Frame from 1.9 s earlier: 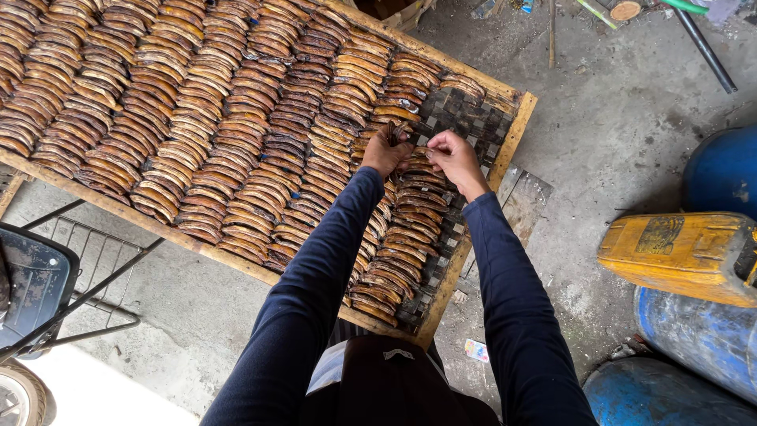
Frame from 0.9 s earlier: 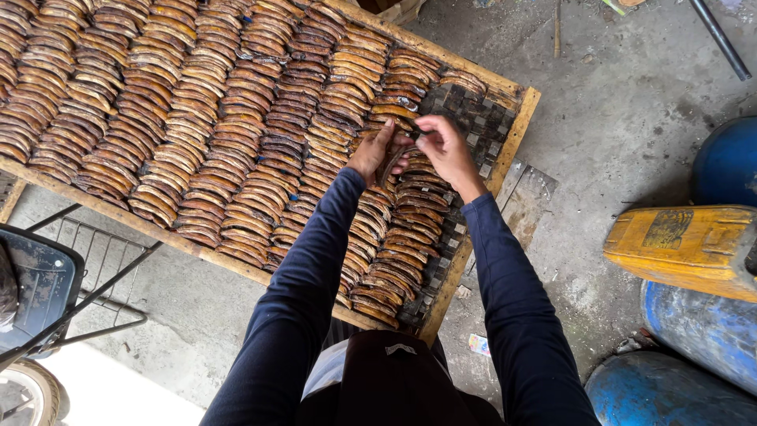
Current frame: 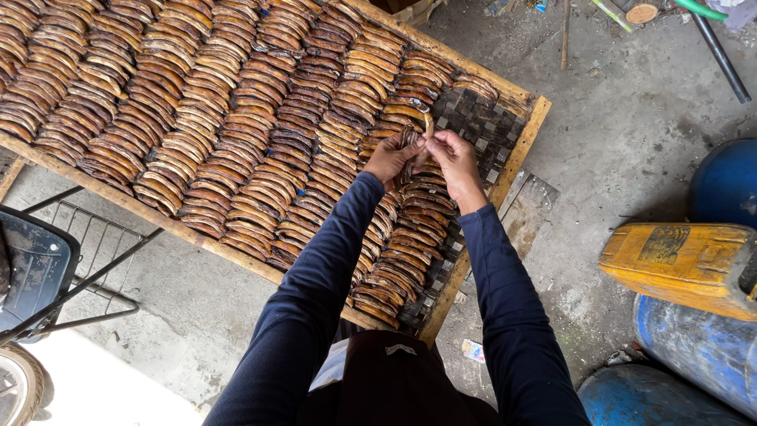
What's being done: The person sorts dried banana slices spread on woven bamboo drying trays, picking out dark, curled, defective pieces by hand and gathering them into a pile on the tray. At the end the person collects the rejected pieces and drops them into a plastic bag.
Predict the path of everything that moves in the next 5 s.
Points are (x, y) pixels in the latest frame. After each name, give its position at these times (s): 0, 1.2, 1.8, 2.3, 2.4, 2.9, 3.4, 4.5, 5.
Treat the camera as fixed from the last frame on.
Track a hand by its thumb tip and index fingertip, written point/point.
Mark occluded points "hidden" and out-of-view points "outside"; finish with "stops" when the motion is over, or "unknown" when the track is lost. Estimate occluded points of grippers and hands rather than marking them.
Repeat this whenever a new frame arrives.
small handful of dried banana slices: (407, 156) (399, 132) (409, 114) (419, 117) (421, 120) (414, 128) (426, 125) hidden hidden
left hand: (428, 136)/(432, 138) (410, 117)/(412, 110) (429, 104)/(434, 102) (445, 114)/(448, 112) (444, 120)/(442, 117) (428, 137)/(422, 113) (445, 97)/(442, 131) (438, 126)/(438, 120) (319, 195)/(313, 186)
right hand: (428, 139)/(424, 135) (461, 135)/(459, 132) (467, 110)/(473, 100) (453, 131)/(453, 117) (456, 129)/(453, 117) (457, 140)/(457, 134) (436, 127)/(439, 114) (480, 139)/(481, 135) (492, 160)/(489, 154)

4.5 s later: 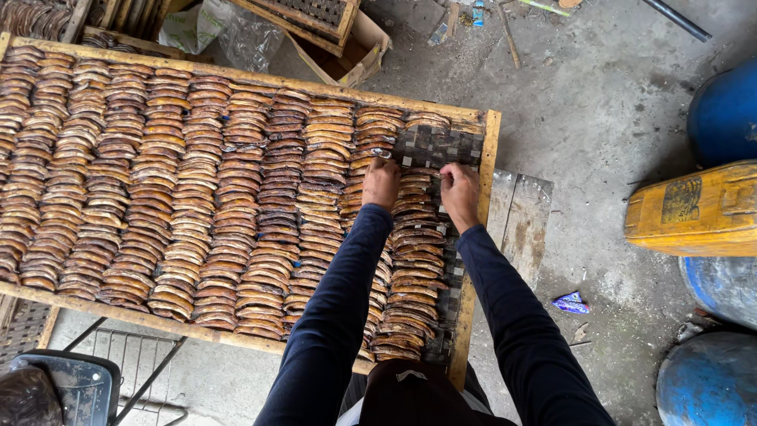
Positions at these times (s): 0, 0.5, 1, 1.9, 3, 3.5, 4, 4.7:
woven bamboo tray partly covered with dark banana slices: (33, 19) (33, 19) (33, 19) (33, 19) (33, 19) outside outside outside
left hand: (402, 167)/(399, 162) (309, 265)/(301, 259) outside outside outside outside outside outside
right hand: (444, 167)/(442, 164) (462, 182)/(456, 178) (322, 290)/(323, 289) (62, 362)/(54, 360) (14, 275)/(17, 270) outside outside outside

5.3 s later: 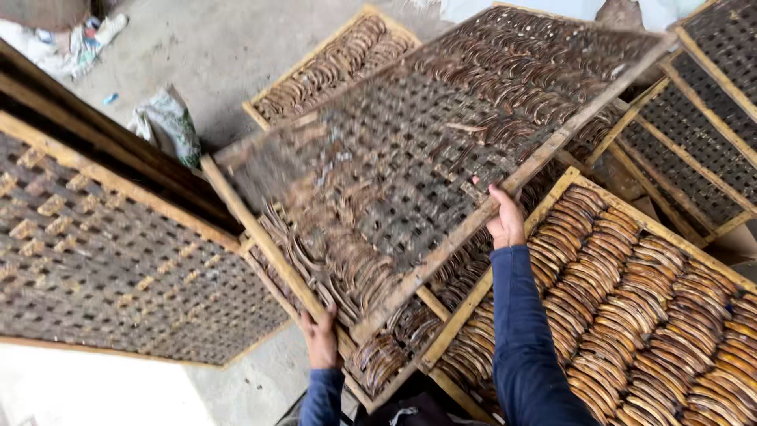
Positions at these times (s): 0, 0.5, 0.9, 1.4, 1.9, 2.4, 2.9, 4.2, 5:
woven bamboo tray partly covered with dark banana slices: (420, 166) (353, 217) (336, 245) (348, 242) (365, 234) (376, 219) stops
large bunch of dark curled banana slices: hidden hidden hidden hidden hidden hidden hidden (352, 150) (381, 184)
left hand: (330, 308)/(321, 302) (253, 387)/(252, 380) outside/(210, 425) (233, 414)/outside (271, 398)/(276, 410) (304, 354)/(280, 343) (395, 315)/(356, 270) (397, 316)/(361, 274) (398, 318)/(361, 276)
right hand: (491, 184)/(489, 170) (430, 277)/(424, 266) (385, 320)/(383, 320) (384, 324)/(383, 324) (392, 316)/(382, 311) (387, 225)/(387, 217) (318, 178)/(308, 160) (346, 153)/(337, 153) (390, 178)/(375, 172)

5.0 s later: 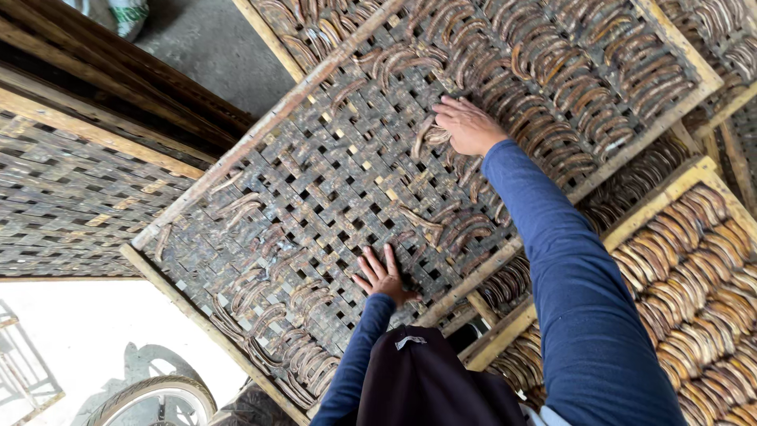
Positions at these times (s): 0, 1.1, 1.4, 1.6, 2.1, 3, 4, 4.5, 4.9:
large bunch of dark curled banana slices: (434, 135) (490, 186) (494, 184) (488, 185) (513, 206) (518, 169) (534, 174) (560, 122) (559, 90)
right hand: (450, 129)/(429, 115) (519, 206)/(492, 187) (513, 204)/(482, 146) (503, 209)/(472, 154) (526, 225)/(515, 197) (526, 170)/(522, 166) (562, 166)/(541, 160) (586, 122)/(575, 110) (589, 85)/(555, 43)

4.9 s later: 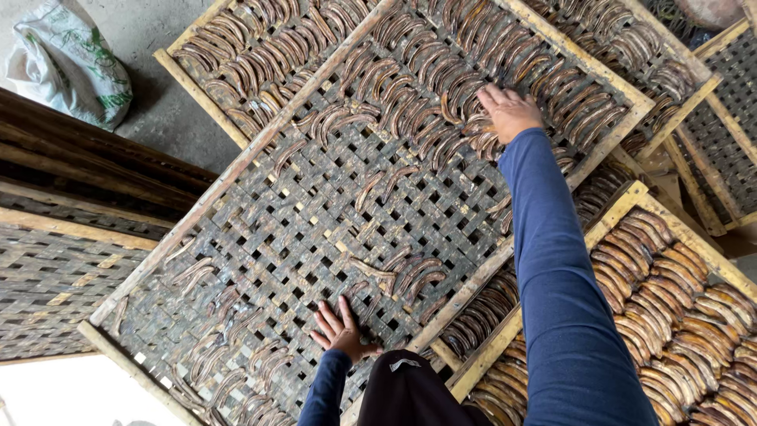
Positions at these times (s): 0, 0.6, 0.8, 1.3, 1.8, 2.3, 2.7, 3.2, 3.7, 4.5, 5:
large bunch of dark curled banana slices: (485, 133) (497, 147) (503, 154) (518, 172) (589, 161) outside outside outside outside outside outside
left hand: (384, 351)/(337, 296) (384, 351)/(337, 297) (385, 351)/(338, 296) (385, 350)/(338, 293) (389, 357)/(339, 293) (413, 372)/(401, 351) outside outside outside outside outside
right hand: (511, 125)/(473, 91) (521, 150)/(500, 127) (521, 171)/(507, 128) (538, 165)/(526, 154) (593, 182)/(622, 164) outside outside outside outside outside outside

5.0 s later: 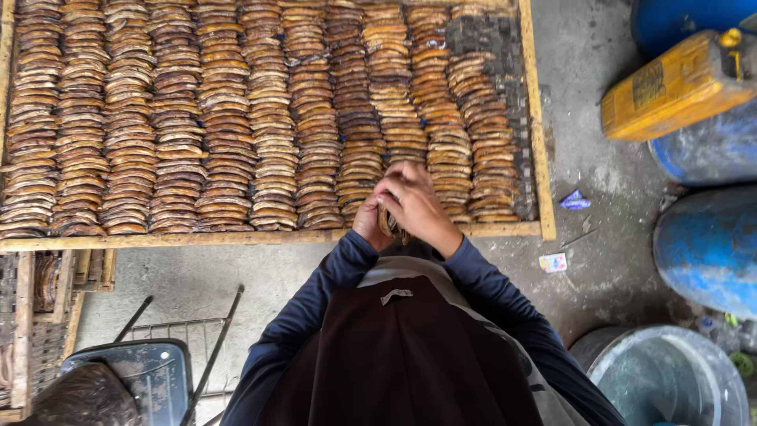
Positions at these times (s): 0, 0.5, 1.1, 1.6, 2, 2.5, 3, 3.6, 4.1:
large bunch of dark curled banana slices: (388, 215) (418, 184) (414, 199) (425, 163) (412, 170) (425, 172) stops
curved brown banana slice: hidden (478, 83) (470, 46) (474, 48) (474, 48) (474, 48) (474, 48) hidden hidden
thin golden banana slice: hidden hidden hidden hidden hidden (460, 128) (454, 102) (471, 36) (475, 38)
left hand: (383, 188)/(404, 185) (411, 173)/(427, 170) (412, 192)/(419, 185) (420, 158)/(428, 152) (406, 164)/(406, 165) (413, 160)/(392, 162) (445, 118)/(441, 112) (459, 33)/(456, 28) (405, 66)/(401, 56)
right hand: (379, 196)/(379, 184) (495, 77)/(495, 73) (479, 31)/(481, 28) (456, 127)/(444, 111) (432, 155)/(427, 133) (462, 112)/(455, 110) (472, 90)/(468, 82) (485, 29)/(489, 23) (501, 52)/(500, 47)

